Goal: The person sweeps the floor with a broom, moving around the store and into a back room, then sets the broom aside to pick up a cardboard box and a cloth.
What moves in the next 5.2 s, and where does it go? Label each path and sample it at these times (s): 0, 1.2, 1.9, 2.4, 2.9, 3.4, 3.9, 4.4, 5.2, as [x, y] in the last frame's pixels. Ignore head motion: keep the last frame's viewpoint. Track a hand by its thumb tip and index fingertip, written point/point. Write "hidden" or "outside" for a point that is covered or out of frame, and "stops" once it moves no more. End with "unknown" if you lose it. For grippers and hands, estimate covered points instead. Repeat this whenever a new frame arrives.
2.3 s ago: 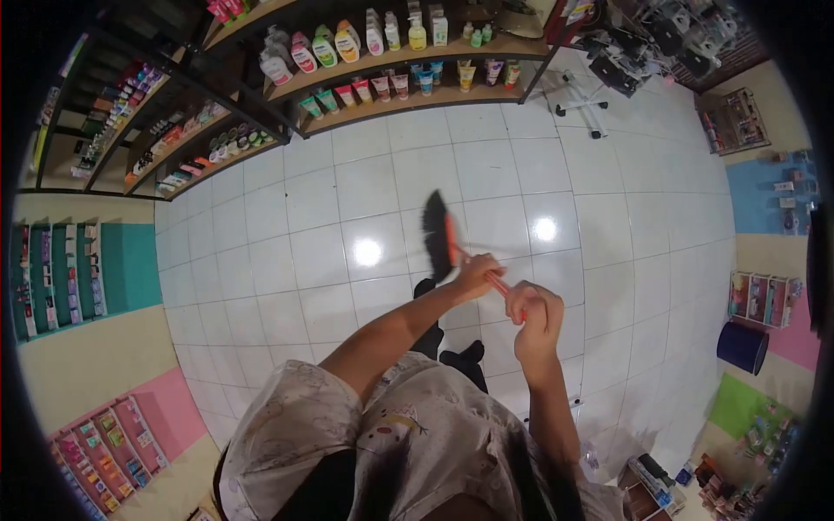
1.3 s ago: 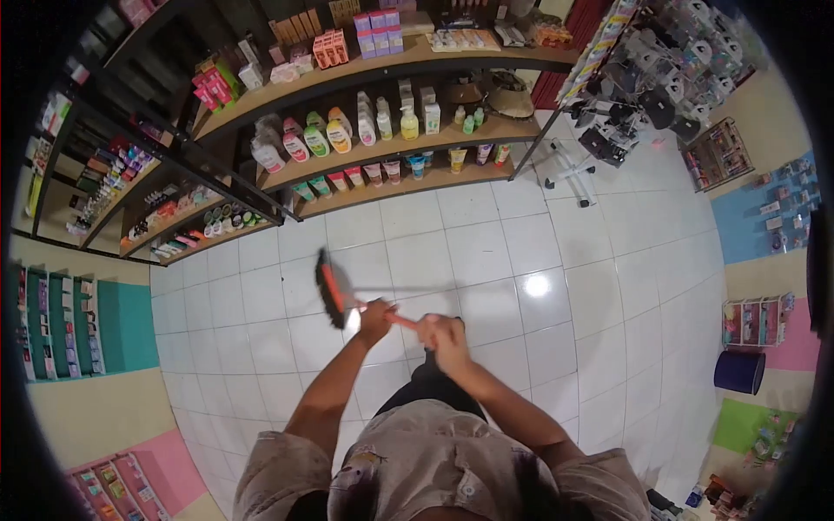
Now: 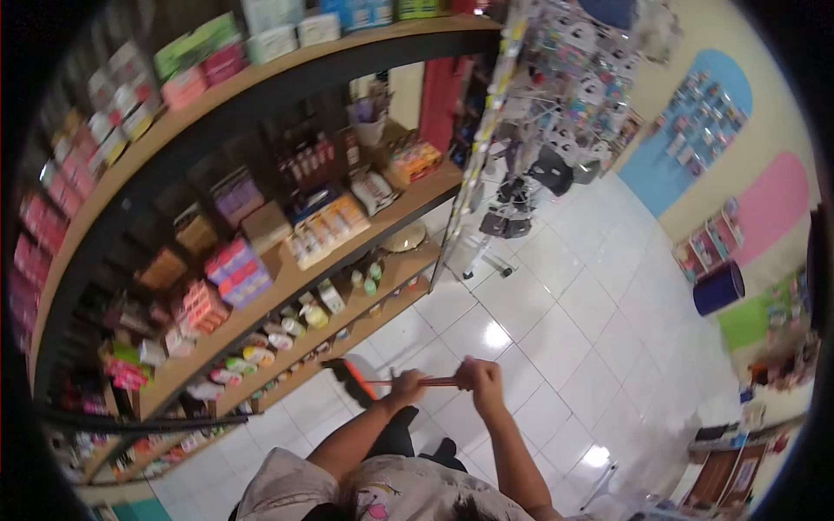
orange broom with black bristles: [380, 382] [558, 396] outside [568, 492] [573, 511] [592, 484] [619, 469] [626, 500] outside
left hand: [429, 380]/[424, 383] [534, 422]/[528, 416] outside [518, 500]/[517, 499] outside [543, 506]/[543, 504] [583, 503]/[583, 500] [582, 517]/[582, 515] outside
right hand: [470, 356]/[467, 384] [546, 437]/[539, 453] outside outside outside outside outside outside outside

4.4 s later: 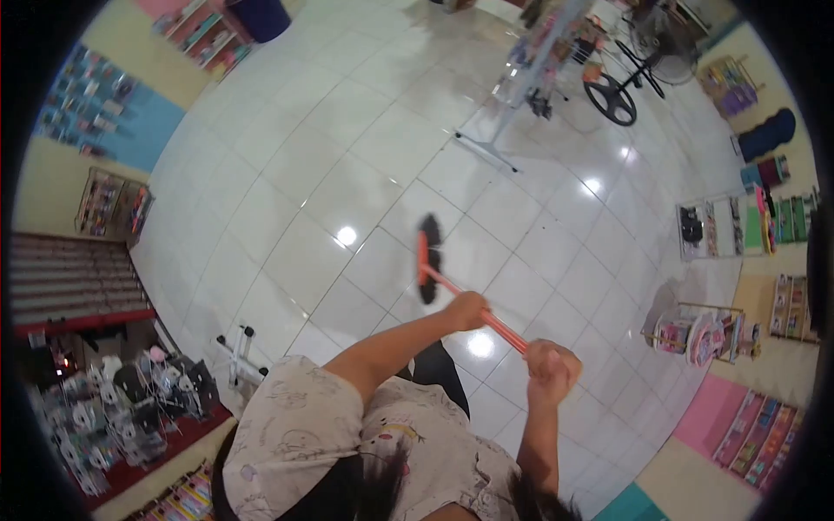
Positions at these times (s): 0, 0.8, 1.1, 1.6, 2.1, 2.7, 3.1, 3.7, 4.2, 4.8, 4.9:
orange broom with black bristles: [451, 288] [541, 208] [513, 168] [351, 132] [421, 58] [353, 86] outside [361, 54] outside [343, 24] [345, 18]
left hand: [483, 320]/[482, 317] [579, 263]/[571, 260] [538, 225]/[536, 223] [393, 170]/[383, 172] [462, 97]/[447, 103] [392, 115]/[385, 120] [465, 42]/[460, 44] [394, 81]/[389, 87] outside/[468, 1] [373, 50]/[368, 54] [376, 43]/[371, 48]
right hand: [548, 353]/[541, 374] [690, 275]/[672, 300] [610, 188]/[601, 215] [449, 108]/[444, 123] [433, 34]/[439, 49] [441, 46]/[442, 55] outside [432, 10]/[434, 18] outside outside outside

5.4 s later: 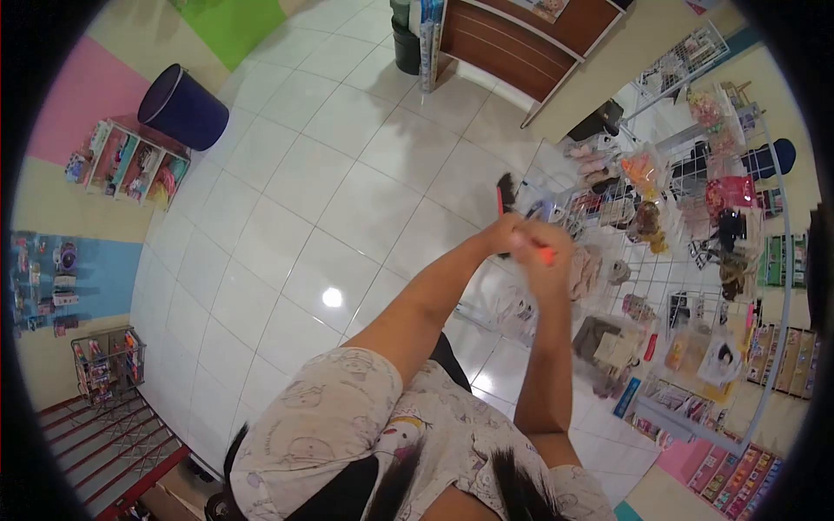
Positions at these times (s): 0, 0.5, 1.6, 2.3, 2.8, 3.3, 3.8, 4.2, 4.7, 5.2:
orange broom with black bristles: [504, 214] [419, 225] [438, 136] [467, 77] [431, 93] [451, 55] [486, 32] [378, 34] [335, 17] outside
left hand: [527, 244]/[521, 241] [452, 248]/[443, 249] [474, 176]/[470, 178] [509, 121]/[504, 123] [462, 131]/[454, 134] [486, 87]/[478, 91] [517, 66]/[510, 71] [409, 62]/[405, 67] [375, 38]/[369, 43] [381, 14]/[380, 18]
right hand: [517, 236]/[520, 249] [513, 208]/[514, 229] [540, 120]/[537, 139] [553, 35]/[549, 47] [516, 57]/[517, 72] [556, 19]/[554, 31] [525, 7]/[528, 18] outside outside outside

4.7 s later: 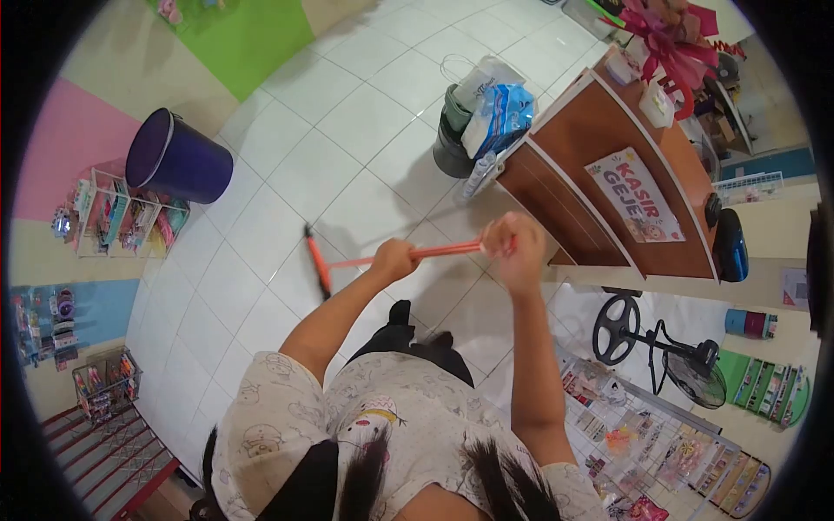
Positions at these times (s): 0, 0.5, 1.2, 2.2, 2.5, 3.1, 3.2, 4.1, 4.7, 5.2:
orange broom with black bristles: [366, 260] [391, 189] [376, 144] outside outside outside outside outside [652, 9] [675, 46]
left hand: [418, 256]/[409, 259] [434, 191]/[432, 196] [423, 143]/[414, 152] [369, 23]/[361, 29] outside outside outside outside [650, 29]/[646, 29] [670, 64]/[668, 63]
right hand: [513, 216]/[510, 246] [442, 147]/[452, 172] [497, 63]/[500, 82] outside outside outside outside outside [676, 9]/[671, 10] [691, 40]/[687, 40]

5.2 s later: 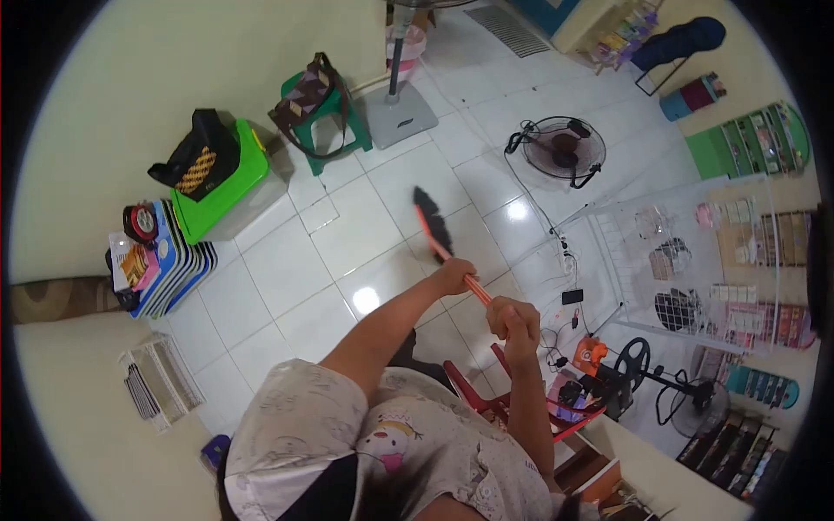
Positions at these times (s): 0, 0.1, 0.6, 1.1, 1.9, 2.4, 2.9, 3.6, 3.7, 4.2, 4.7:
orange broom with black bristles: [442, 254] [403, 262] [334, 281] [452, 110] [312, 171] [241, 232] [204, 280] [228, 364] [236, 383] [141, 286] [200, 370]
left hand: [477, 281]/[469, 278] [449, 284]/[443, 282] [392, 266]/[386, 273] [493, 132]/[487, 135] [363, 149]/[361, 153] [291, 205]/[290, 202] [235, 227]/[237, 232] [246, 317]/[249, 322] [251, 332]/[255, 336] [150, 232]/[157, 239] [211, 329]/[220, 335]
right hand: [511, 305]/[506, 333] [509, 284]/[500, 316] [460, 193]/[462, 223] [532, 68]/[534, 97] [387, 40]/[396, 61] [243, 127]/[266, 140] [169, 146]/[181, 163] [165, 294]/[178, 287] [176, 306]/[188, 301] [82, 252]/[92, 246] [145, 313]/[152, 303]

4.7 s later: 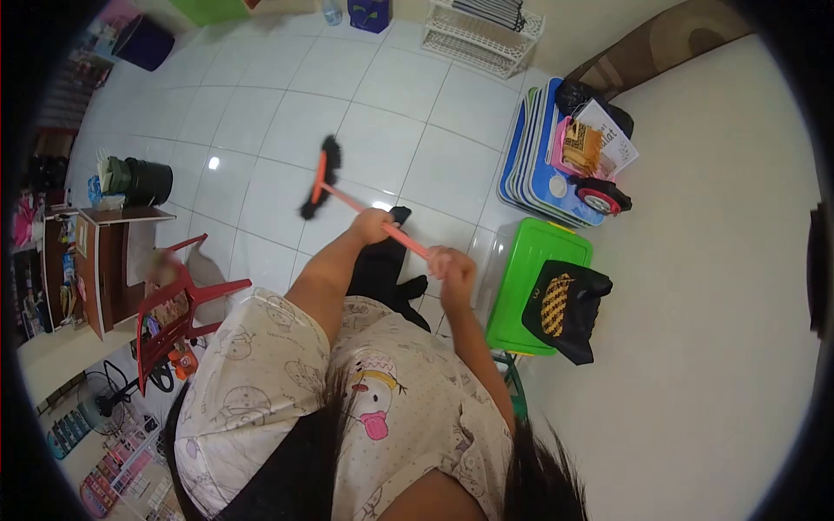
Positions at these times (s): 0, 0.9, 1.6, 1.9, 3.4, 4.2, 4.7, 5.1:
orange broom with black bristles: [354, 204] [424, 71] [486, 38] [477, 36] outside outside outside outside
left hand: [398, 226]/[385, 227] [454, 125]/[447, 126] [528, 95]/[520, 95] [510, 88]/[503, 88] [400, 29]/[391, 29] outside outside outside
right hand: [447, 256]/[443, 274] [478, 57]/[472, 79] [565, 15]/[565, 35] [554, 15]/[558, 33] outside outside outside outside

